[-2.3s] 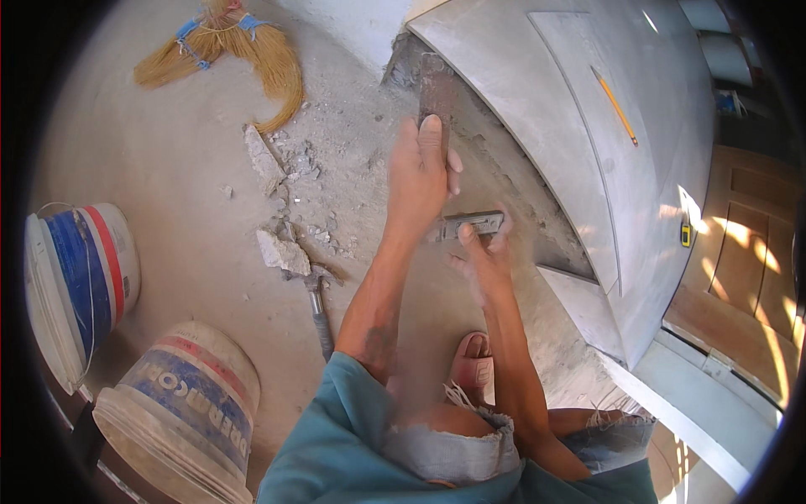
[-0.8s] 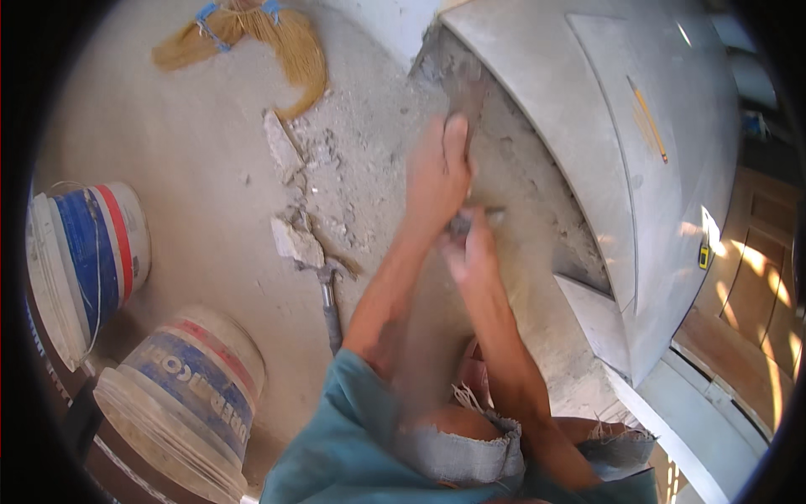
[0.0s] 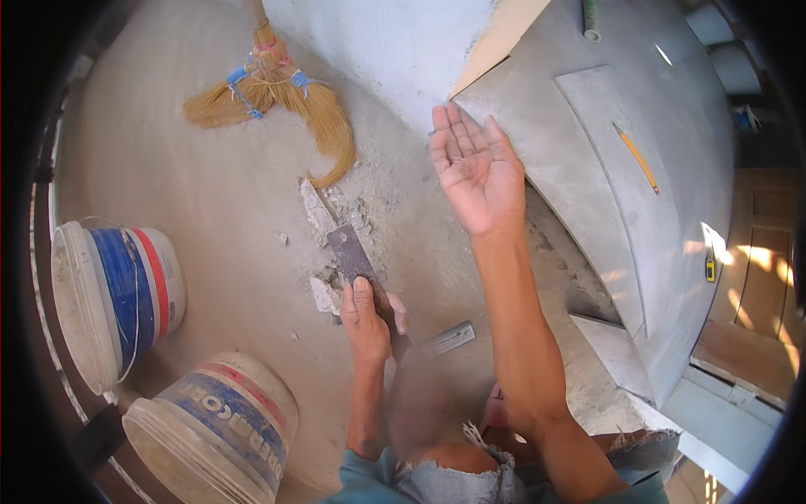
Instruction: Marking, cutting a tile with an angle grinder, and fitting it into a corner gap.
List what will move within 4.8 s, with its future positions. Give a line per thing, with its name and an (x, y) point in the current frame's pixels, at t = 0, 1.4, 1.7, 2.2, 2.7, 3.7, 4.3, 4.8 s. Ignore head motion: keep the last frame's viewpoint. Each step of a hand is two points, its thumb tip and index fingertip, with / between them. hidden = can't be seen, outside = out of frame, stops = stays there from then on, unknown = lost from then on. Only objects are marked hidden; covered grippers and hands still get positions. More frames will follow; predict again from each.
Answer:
metal try square: (384, 315) (492, 233) (493, 228) (483, 210) (488, 200) (401, 324) (386, 278) (376, 221)
left hand: (355, 276)/(376, 283) (490, 195)/(492, 214) (491, 189)/(499, 208) (483, 175)/(489, 192) (489, 163)/(492, 178) (382, 275)/(393, 280) (410, 206)/(404, 205) (443, 120)/(419, 152)
right hand: (499, 118)/(461, 104) (505, 284)/(524, 277) (526, 274)/(525, 266) (515, 251)/(511, 248) (515, 245)/(511, 246) (498, 119)/(463, 114) (500, 115)/(464, 117) (395, 247)/(365, 257)

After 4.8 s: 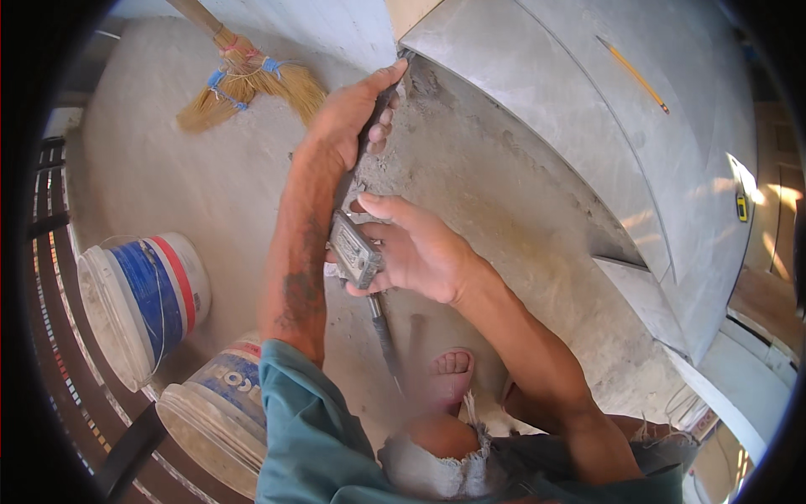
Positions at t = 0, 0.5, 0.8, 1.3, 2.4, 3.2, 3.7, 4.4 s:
metal try square: (350, 176) (342, 209) (353, 226) (353, 215) (395, 340) (400, 340) (400, 340) (348, 321)
left hand: (406, 65)/(389, 101) (418, 68)/(393, 109) (429, 91)/(407, 131) (414, 66)/(401, 105) (405, 264)/(411, 283) (408, 266)/(414, 284) (403, 263)/(412, 282) (311, 265)/(302, 257)
right hand: (366, 198)/(346, 214) (354, 250)/(343, 230) (364, 271)/(338, 229) (374, 242)/(347, 203) (481, 47)/(447, 51) (455, 37)/(443, 52) (498, 49)/(448, 60) (618, 126)/(626, 98)

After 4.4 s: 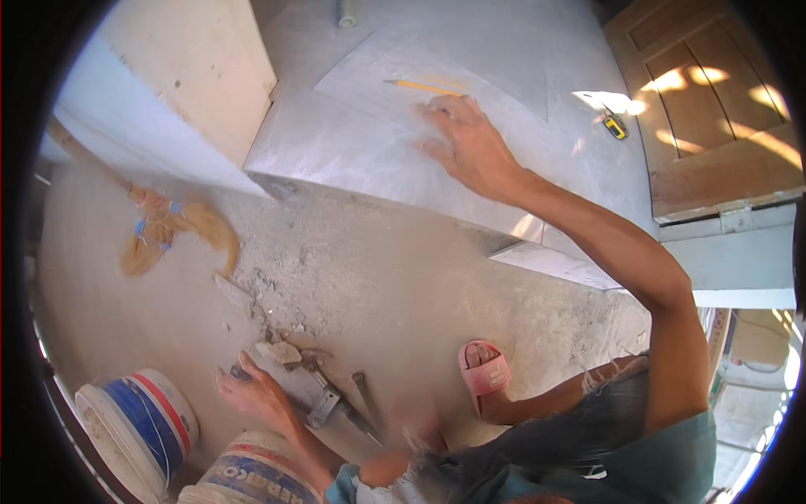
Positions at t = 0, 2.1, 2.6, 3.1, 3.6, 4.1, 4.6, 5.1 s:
metal try square: (292, 403) (276, 410) stops
long gray tile with ribbed brown back: (428, 107) (383, 294) (377, 251) (379, 225) (378, 213) (371, 221) (373, 218) (388, 222)
left hand: (255, 372)/(247, 368) (227, 264)/(230, 252) (249, 213)/(256, 204) (240, 209)/(254, 191) (262, 176)/(264, 183) (283, 172)/(267, 186) (299, 177)/(265, 197) (282, 182)/(259, 198)
right hand: (409, 148)/(406, 120) (505, 315)/(498, 303) (501, 291)/(490, 262) (515, 261)/(514, 255) (539, 237)/(528, 238) (525, 239)/(526, 239) (531, 240)/(525, 242) (519, 238)/(511, 247)

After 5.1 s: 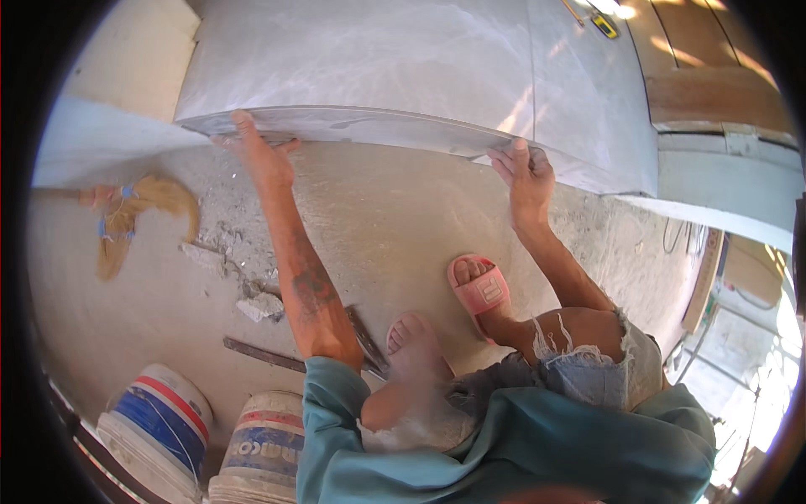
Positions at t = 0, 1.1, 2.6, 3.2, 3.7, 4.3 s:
long gray tile with ribbed brown back: (365, 127) (390, 94) (484, 49) (445, 44) (414, 58) (394, 60)
left hand: (240, 110)/(222, 135) (473, 279)/(455, 247) (406, 48)/outside (425, 36)/(455, 26) (374, 94)/(412, 57) (495, 166)/(479, 144)
right hand: (521, 137)/(511, 148) (535, 134)/(532, 135) (593, 169)/(580, 169) (606, 182)/(592, 184) (627, 187)/(609, 183) (633, 192)/(615, 194)

